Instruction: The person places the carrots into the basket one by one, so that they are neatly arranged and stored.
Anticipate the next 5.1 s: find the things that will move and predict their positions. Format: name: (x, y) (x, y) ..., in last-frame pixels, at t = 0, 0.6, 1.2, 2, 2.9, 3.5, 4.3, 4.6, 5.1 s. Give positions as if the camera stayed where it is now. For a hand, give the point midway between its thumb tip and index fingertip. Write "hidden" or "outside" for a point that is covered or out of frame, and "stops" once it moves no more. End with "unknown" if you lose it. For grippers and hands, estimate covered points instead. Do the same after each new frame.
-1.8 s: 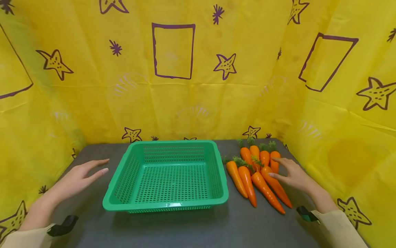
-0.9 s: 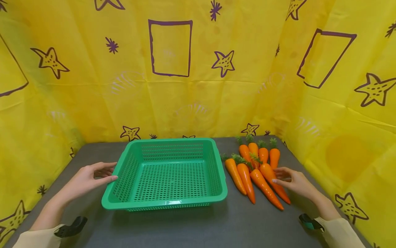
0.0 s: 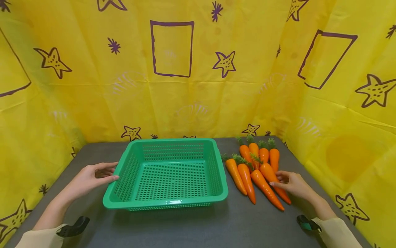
orange carrot with green top: (273, 181) (272, 175) (263, 170) (245, 157) (221, 150) (202, 152) (179, 159) (172, 162) (163, 165)
right hand: (273, 180) (271, 173) (262, 166) (243, 153) (219, 146) (199, 150) (173, 160) (165, 164) (156, 168)

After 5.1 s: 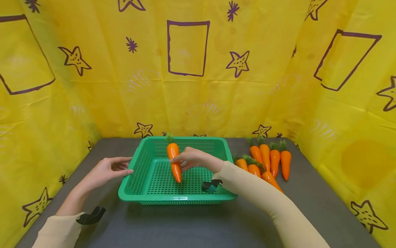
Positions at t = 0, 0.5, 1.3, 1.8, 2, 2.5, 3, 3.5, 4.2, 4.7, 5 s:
orange carrot with green top: (175, 162) (167, 167) (156, 176) (152, 179) stops
right hand: (169, 164) (161, 168) (149, 178) (145, 182) (145, 182) (148, 183) (149, 181) (161, 164) (186, 146) (215, 136) (230, 137)

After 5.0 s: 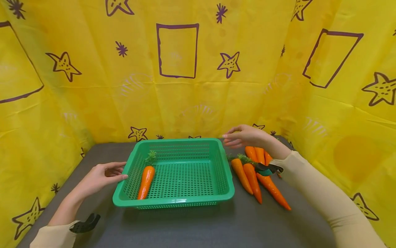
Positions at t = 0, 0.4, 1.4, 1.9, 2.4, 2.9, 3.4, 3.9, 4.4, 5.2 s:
orange carrot with green top: (272, 189) (272, 189) (272, 189) (272, 189) (272, 189) (271, 189) (270, 189) (271, 189) (270, 183) (261, 169)
right hand: (223, 137) (238, 143) (266, 167) (270, 177) (267, 183) (267, 182) (266, 183) (266, 183) (267, 176) (257, 165)

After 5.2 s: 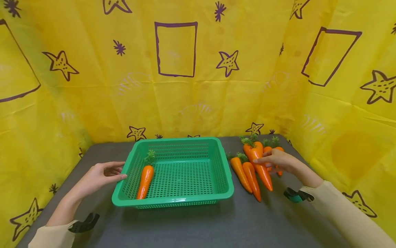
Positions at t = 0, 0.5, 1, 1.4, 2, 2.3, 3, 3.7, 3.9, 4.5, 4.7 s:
orange carrot with green top: (260, 168) (248, 161) (233, 155) (221, 152) (201, 156) (191, 158) (178, 160) (164, 167) (162, 169) (156, 180) (157, 180)
right hand: (256, 164) (243, 154) (228, 152) (215, 147) (194, 153) (184, 154) (172, 156) (157, 162) (155, 165) (150, 178) (151, 178)

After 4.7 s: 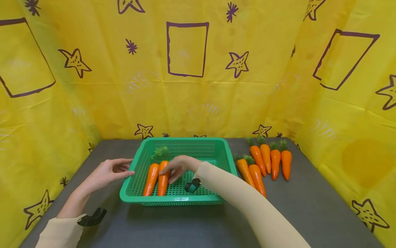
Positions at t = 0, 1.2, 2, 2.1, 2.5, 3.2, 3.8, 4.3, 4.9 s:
right hand: (158, 176) (167, 170) unknown

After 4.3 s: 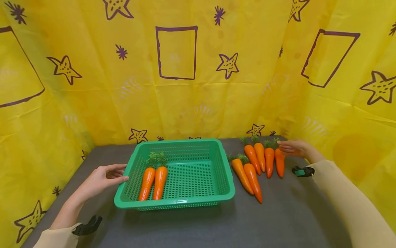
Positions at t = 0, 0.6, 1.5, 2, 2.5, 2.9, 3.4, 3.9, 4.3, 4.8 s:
orange carrot with green top: (280, 163) (280, 163) (277, 160) (277, 161) (279, 162) (282, 164) (278, 161) (265, 156) (254, 154) (239, 148)
right hand: (279, 143) (285, 152) (281, 156) (274, 157) (277, 160) (283, 161) (281, 157) (262, 154) (251, 150) (236, 147)

